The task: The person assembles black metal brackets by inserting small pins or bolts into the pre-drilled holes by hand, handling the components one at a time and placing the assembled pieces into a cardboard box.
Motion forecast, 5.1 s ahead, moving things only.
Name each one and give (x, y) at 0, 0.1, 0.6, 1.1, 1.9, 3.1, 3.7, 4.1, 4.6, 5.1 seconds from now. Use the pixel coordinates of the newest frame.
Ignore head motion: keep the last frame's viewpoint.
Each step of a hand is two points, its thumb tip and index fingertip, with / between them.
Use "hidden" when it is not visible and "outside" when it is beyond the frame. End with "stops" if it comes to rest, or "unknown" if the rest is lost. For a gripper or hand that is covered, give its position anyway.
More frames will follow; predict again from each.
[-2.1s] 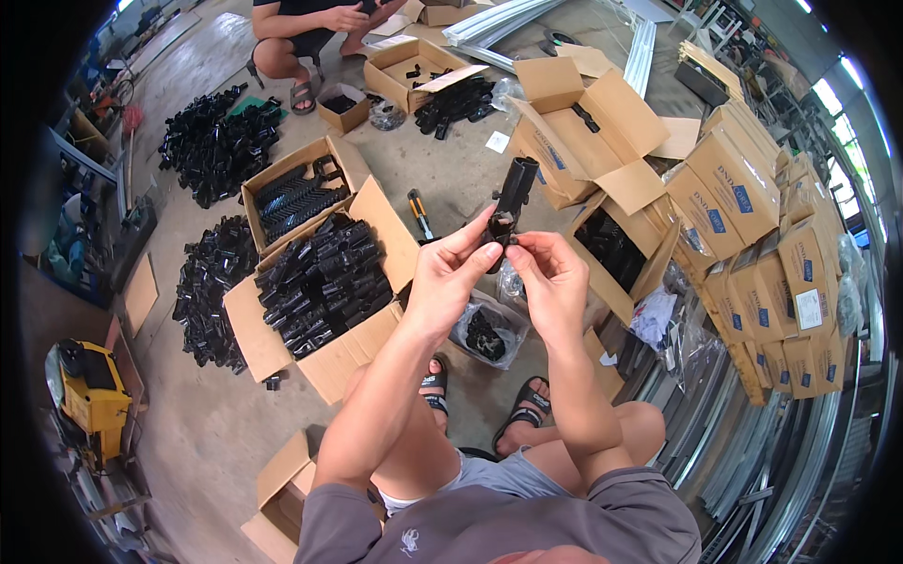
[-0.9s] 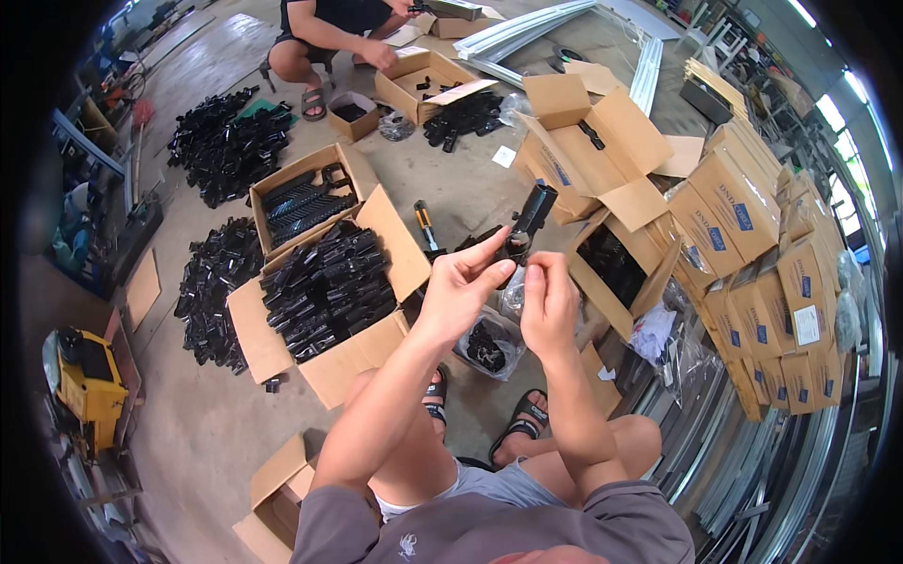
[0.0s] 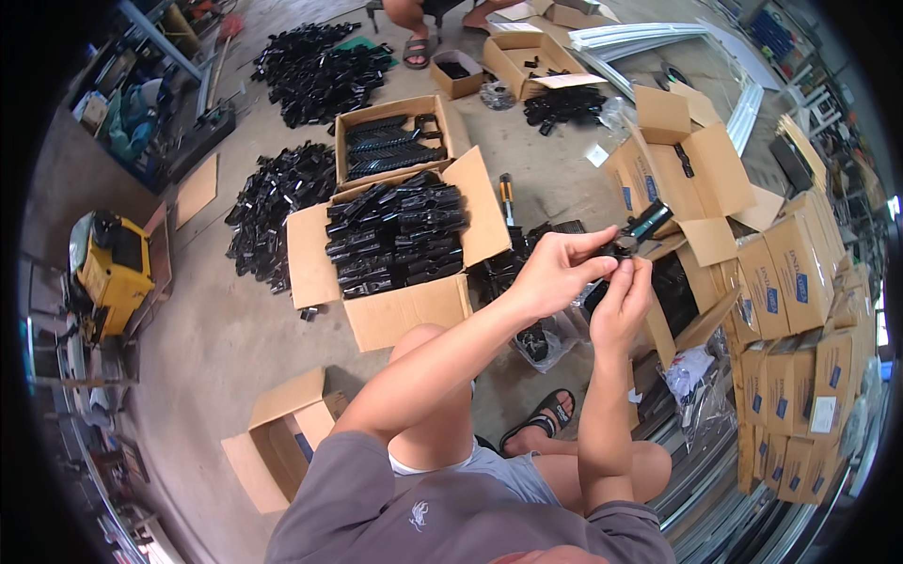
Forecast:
black metal pipe joint bracket: (634, 237) (631, 238) (370, 205) (358, 211) hidden hidden hidden hidden hidden hidden
black L-shaped bracket half: hidden hidden hidden hidden hidden hidden (649, 360) (615, 380) (646, 324) (630, 313)
black L-shaped bracket half: hidden hidden hidden hidden hidden (673, 298) (678, 329) (696, 336) (678, 336) (659, 331)
left hand: (613, 265)/(617, 230) (609, 266)/(612, 230) (365, 226)/(359, 192) (338, 242)/(342, 216) (585, 341)/(588, 334) (587, 394)/(606, 361) (635, 348)/(641, 371) (594, 393)/(604, 384) (641, 348)/(645, 338) (632, 349)/(634, 334)
right hand: (624, 263)/(618, 262) (629, 262)/(610, 270) (698, 365)/(684, 371) (672, 376)/(666, 377) (675, 321)/(673, 329) (678, 301)/(680, 299) (671, 354)/(680, 352) (705, 351)/(723, 354) (690, 347)/(701, 343) (673, 342)/(685, 338)

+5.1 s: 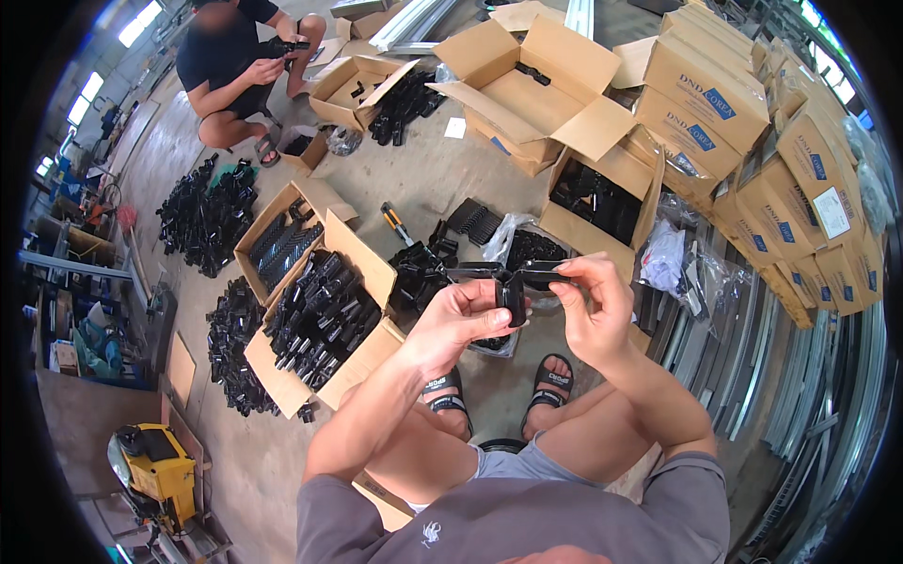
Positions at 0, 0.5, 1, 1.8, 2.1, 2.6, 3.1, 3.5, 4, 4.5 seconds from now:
black L-shaped bracket half: (492, 281) (484, 278) (480, 282) (434, 256) (434, 250) (455, 265) (446, 250) (445, 254) (420, 238) (408, 246)
black L-shaped bracket half: (529, 281) (524, 280) (521, 280) (478, 251) (476, 250) (474, 273) (471, 258) (462, 266) (470, 248) (471, 254)
left hand: (510, 317)/(518, 294) (507, 317)/(509, 294) (504, 320)/(504, 294) (466, 283)/(450, 265) (456, 282)/(445, 268) (465, 290)/(455, 260) (448, 275)/(430, 248) (449, 284)/(432, 254) (439, 274)/(409, 244) (420, 274)/(396, 246)
right hand: (557, 280)/(566, 269) (551, 283)/(561, 268) (545, 286)/(555, 266) (538, 266)/(543, 263) (538, 264)/(545, 262) (539, 239)/(546, 238) (463, 265)/(459, 259) (456, 267)/(452, 262) (507, 256)/(506, 252) (480, 321)/(484, 319)

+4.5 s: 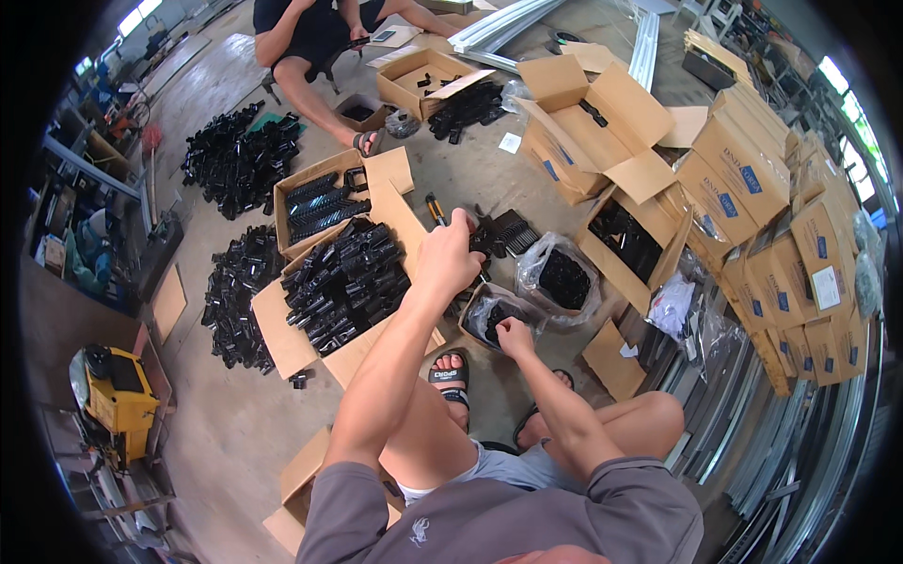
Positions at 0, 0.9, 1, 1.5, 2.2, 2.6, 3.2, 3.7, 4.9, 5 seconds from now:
black L-shaped bracket half: (476, 230) (512, 228) (501, 224) (521, 240) (518, 235) (527, 247) (505, 216) (493, 212) (500, 205) (498, 205)
black L-shaped bracket half: (534, 251) (539, 262) (542, 264) (548, 258) (543, 247) (550, 250) (539, 223) (528, 210) stops
left hand: (479, 258)/(464, 227) (516, 262)/(505, 235) (512, 260)/(504, 234) (522, 275)/(515, 250) (527, 272)/(521, 247) (529, 266)/(526, 243) (514, 242)/(513, 221) (503, 234)/(504, 218) (503, 226)/(505, 213) (506, 225)/(509, 212)
right hand: (499, 324)/(501, 323) (565, 263)/(551, 248) (572, 264)/(558, 248) (568, 264)/(553, 241) (561, 251)/(549, 235) (564, 249)/(558, 236) (505, 316)/(510, 316) (508, 342)/(508, 339) (512, 347)/(510, 343) (515, 339)/(513, 337)

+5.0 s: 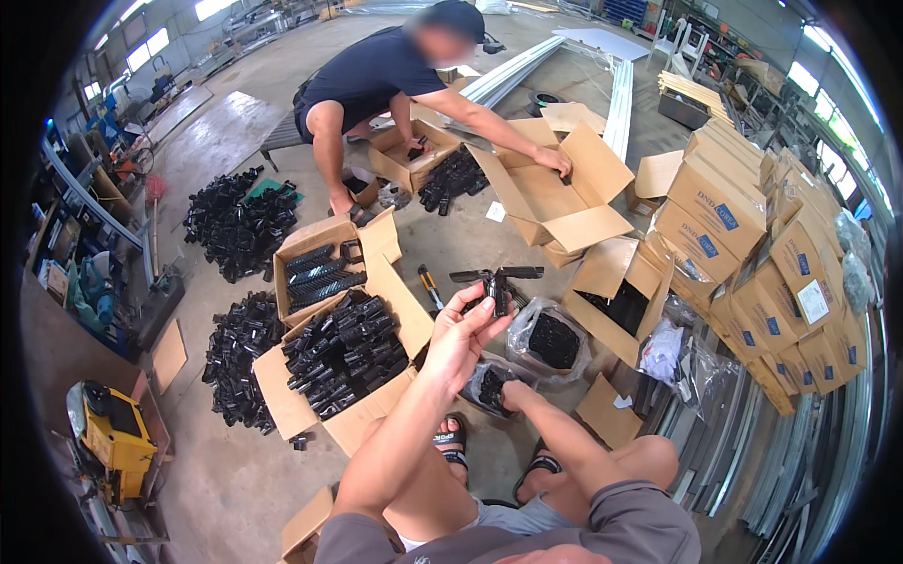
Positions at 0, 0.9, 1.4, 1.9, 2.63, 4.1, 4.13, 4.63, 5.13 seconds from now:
black L-shaped bracket half: (483, 281) (504, 296) (506, 298) (503, 302) stops
black L-shaped bracket half: (512, 278) (541, 296) (542, 299) (539, 304) (539, 307) (542, 310) stops
left hand: (491, 299)/(493, 286) (512, 322)/(507, 302) (517, 326)/(509, 305) (515, 330)/(505, 310) (512, 331)/(503, 313) (517, 332)/(509, 316) stops
right hand: (511, 403)/(509, 400) (536, 313)/(536, 302) (541, 312)/(541, 300) (537, 316)/(534, 306) (534, 319)/(530, 312) (536, 320)/(534, 313) (537, 321)/(536, 314) (538, 322)/(537, 314) (544, 321)/(538, 317)

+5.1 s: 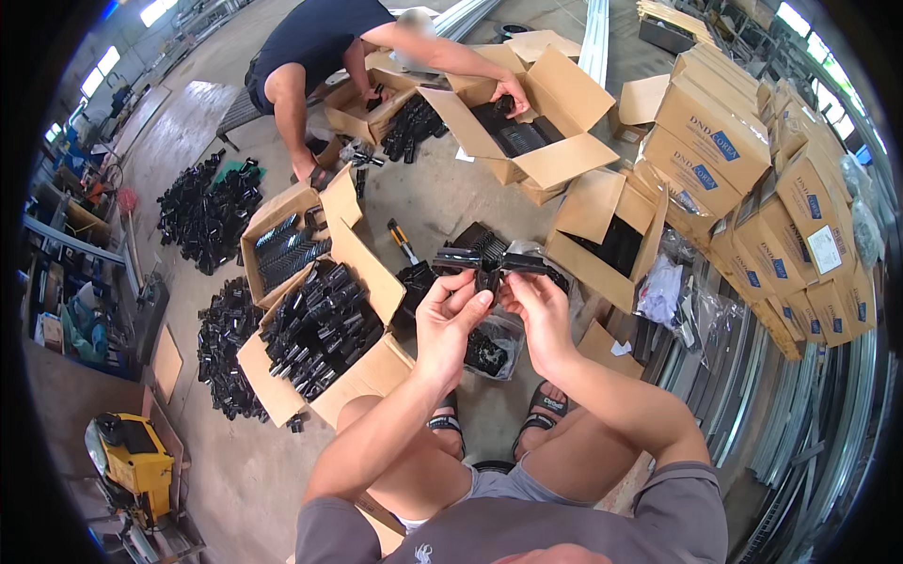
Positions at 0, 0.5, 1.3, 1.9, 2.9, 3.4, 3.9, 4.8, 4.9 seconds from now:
black L-shaped bracket half: (467, 264) (471, 269) (412, 278) hidden (445, 275) (453, 272) (454, 261) (481, 284) (485, 283)
black L-shaped bracket half: (514, 266) (518, 272) (423, 306) hidden (477, 302) (484, 300) (479, 288) (517, 321) (519, 320)
straight black bracket half: hidden hidden hidden (489, 242) hidden hidden (500, 240) (516, 299) (521, 303)
left hand: (485, 294)/(475, 274) (485, 296)/(475, 274) (391, 259)/(442, 274) (401, 252)/(438, 262) (452, 277)/(463, 288) (460, 280)/(465, 284) (470, 277)/(468, 264) (485, 286)/(498, 278) (487, 285)/(502, 274)
right hand: (513, 278)/(507, 272) (519, 276)/(519, 256) (502, 257)/(502, 245) (480, 257)/(477, 239) (488, 264)/(492, 262) (490, 270)/(496, 261) (492, 237)/(487, 228) (541, 340)/(523, 319) (547, 338)/(532, 314)

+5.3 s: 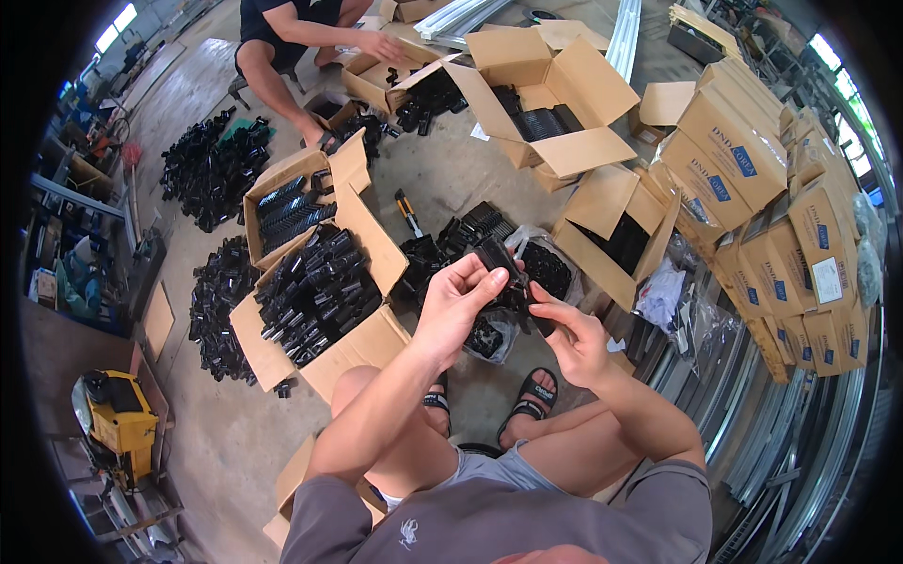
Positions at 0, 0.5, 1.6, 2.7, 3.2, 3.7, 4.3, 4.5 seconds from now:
black L-shaped bracket half: (499, 268) (491, 268) (475, 255) (481, 260) (503, 274) (505, 276) (503, 265) (500, 277)
black L-shaped bracket half: (529, 306) (521, 307) (493, 286) (487, 291) (504, 312) hidden hidden hidden
straight black bracket half: (516, 285) (504, 282) (474, 258) (483, 257) (506, 270) (509, 271) (506, 261) (502, 273)
small black bolt: hidden hidden hidden (503, 270) (532, 274) (538, 276) hidden hidden
left hand: (503, 269)/(510, 253) (497, 268)/(505, 257) (482, 266)/(481, 246) (491, 282)/(483, 249) (510, 295)/(493, 260) (510, 297)/(497, 261) (492, 285)/(484, 257) (495, 298)/(482, 273)
right hand: (550, 327)/(535, 306) (554, 302)/(546, 278) (535, 274)/(540, 272) (510, 273)/(511, 260) (536, 277)/(537, 267) (541, 277)/(539, 269) (502, 272)/(503, 266) (502, 274)/(499, 282)

